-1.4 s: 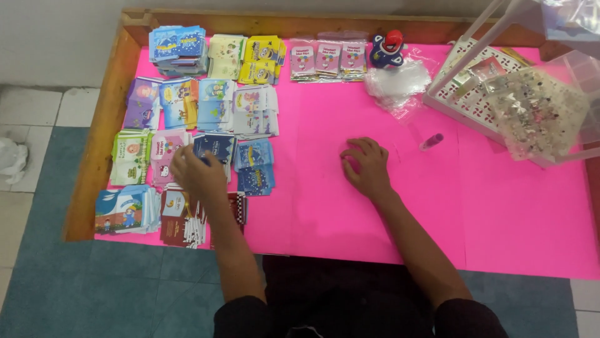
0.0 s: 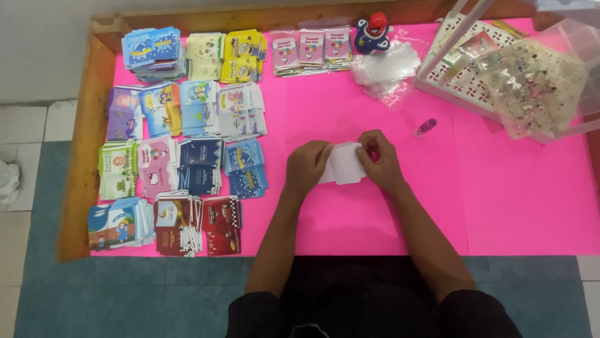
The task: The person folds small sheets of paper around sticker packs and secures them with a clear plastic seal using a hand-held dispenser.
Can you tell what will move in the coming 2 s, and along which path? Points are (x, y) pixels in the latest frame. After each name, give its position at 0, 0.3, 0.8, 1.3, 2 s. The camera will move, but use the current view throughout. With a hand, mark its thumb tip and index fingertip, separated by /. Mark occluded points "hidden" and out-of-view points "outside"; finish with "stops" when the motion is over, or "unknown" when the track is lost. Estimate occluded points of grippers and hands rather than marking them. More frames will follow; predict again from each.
small paper envelope sheet with white back: (342, 163) (328, 134) (335, 136) stops
left hand: (332, 145)/(331, 147) (339, 158)/(332, 145) (336, 158)/(335, 157) (331, 157)/(328, 154) (340, 167)/(350, 157)
right hand: (358, 149)/(360, 142) (359, 148)/(349, 136) (343, 157)/(345, 155) (342, 155)/(349, 141) (360, 151)/(356, 134)

